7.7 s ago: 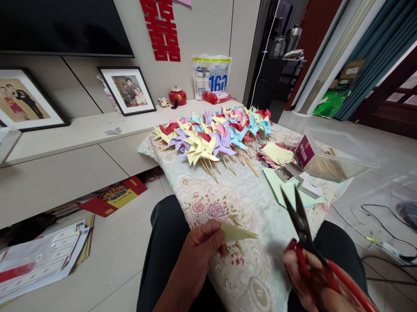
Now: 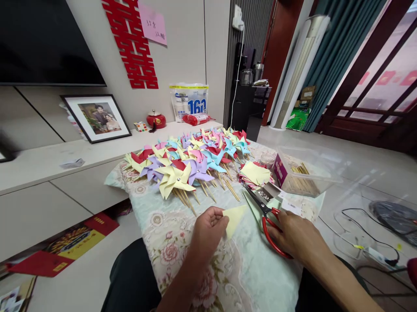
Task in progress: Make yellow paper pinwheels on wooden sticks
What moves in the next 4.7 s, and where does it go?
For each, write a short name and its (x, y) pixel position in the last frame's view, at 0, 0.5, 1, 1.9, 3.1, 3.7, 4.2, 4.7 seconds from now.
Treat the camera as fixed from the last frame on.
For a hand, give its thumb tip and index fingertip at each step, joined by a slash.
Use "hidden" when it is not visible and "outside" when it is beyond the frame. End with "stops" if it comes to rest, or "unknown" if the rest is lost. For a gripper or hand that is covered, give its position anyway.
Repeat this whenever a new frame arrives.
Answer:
red-handled scissors: (267, 215) (263, 198) stops
yellow paper square: (233, 218) (233, 210) (236, 212) (237, 213) (236, 211) (231, 216) (229, 217) (228, 220)
left hand: (231, 218)/(227, 219) (230, 208)/(229, 205) unknown
right hand: (272, 224)/(279, 228) (243, 212)/(242, 215) (238, 209)/(235, 199) (240, 211)/(237, 196) (238, 213)/(234, 198) (239, 209)/(237, 195) (240, 211)/(235, 201) (236, 224)/(229, 214)

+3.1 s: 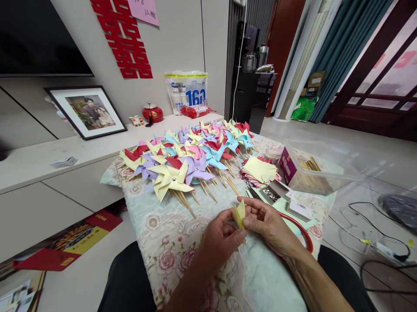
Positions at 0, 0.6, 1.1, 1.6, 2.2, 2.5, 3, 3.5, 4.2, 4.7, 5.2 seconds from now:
yellow paper square: (239, 215) (234, 221) (231, 222) (230, 227) (234, 225) (237, 215) (232, 209) (233, 219) (235, 208) (223, 209) (216, 210)
left hand: (246, 229)/(243, 213) (235, 222)/(234, 207) (232, 220)/(233, 208) (235, 218)/(230, 213) (236, 220)/(231, 212) (227, 209)/(232, 203) (236, 218)/(234, 209) (233, 221)/(233, 215) (234, 218)/(231, 211) (226, 210)/(223, 198) (218, 213)/(222, 209)
right hand: (242, 219)/(237, 199) (243, 213)/(241, 196) (244, 216)/(238, 204) (240, 235)/(231, 220) (238, 227)/(234, 204) (242, 217)/(241, 198) (237, 214)/(238, 199) (244, 212)/(243, 195) (241, 213)/(241, 197) (236, 217)/(234, 204) (241, 225)/(230, 225)

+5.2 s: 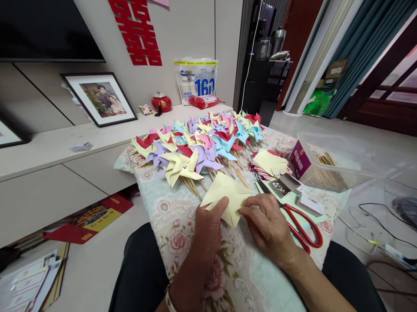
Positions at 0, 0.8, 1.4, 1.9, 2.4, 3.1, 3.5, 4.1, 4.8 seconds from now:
yellow paper square: (227, 198) (232, 200) (234, 202) (236, 204) (235, 206) (236, 204) (247, 219) (249, 233) (251, 220)
left hand: (230, 200)/(233, 197) (237, 202)/(239, 199) (238, 205)/(240, 209) (240, 208)/(240, 214) (241, 209)/(242, 216) (241, 211)/(242, 213) (238, 222)/(241, 222) (239, 233)/(239, 231) (250, 205)/(246, 203)
right hand: (251, 214)/(240, 213) (247, 215)/(243, 220) (249, 210)/(248, 219) (248, 208)/(250, 220) (248, 207)/(251, 219) (250, 208)/(250, 209) (262, 203)/(252, 183) (250, 233)/(239, 194) (255, 222)/(246, 186)

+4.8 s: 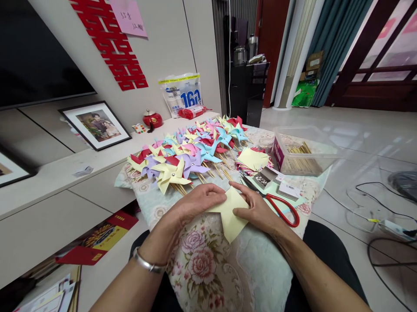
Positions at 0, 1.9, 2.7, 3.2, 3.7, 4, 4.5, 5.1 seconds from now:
yellow paper square: (231, 211) (216, 197) (221, 198) (221, 200) (221, 200) (222, 200) (230, 206) (229, 223)
right hand: (235, 212)/(228, 183) (225, 214)/(224, 219) (232, 203)/(234, 211) (231, 203)/(234, 211) (231, 202)/(234, 212) (231, 203)/(234, 212) (239, 196)/(241, 176) (230, 223)/(224, 189)

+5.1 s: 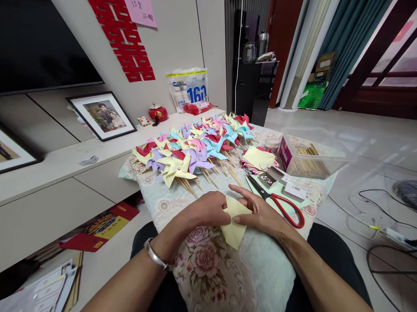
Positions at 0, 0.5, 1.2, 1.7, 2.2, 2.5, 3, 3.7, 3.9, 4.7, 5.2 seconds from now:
yellow paper square: (235, 220) (237, 223) (237, 204) (235, 204) (225, 195) (225, 194) (228, 198) (228, 200) (228, 200) (228, 200) (232, 212)
left hand: (224, 220)/(218, 218) (227, 222)/(225, 219) (236, 197)/(238, 201) (237, 202)/(238, 202) (226, 197)/(225, 201) (227, 199)/(224, 204) (230, 201)/(229, 204) (232, 202)/(233, 206) (233, 203)/(233, 206) (233, 203)/(233, 207) (226, 213)/(227, 214)
right hand: (236, 220)/(229, 186) (238, 221)/(227, 187) (240, 203)/(241, 175) (239, 201)/(241, 176) (237, 215)/(230, 215) (232, 213)/(229, 217) (235, 205)/(236, 215) (237, 204)/(239, 212) (237, 204)/(240, 212) (236, 204)/(239, 213) (244, 198)/(242, 178)

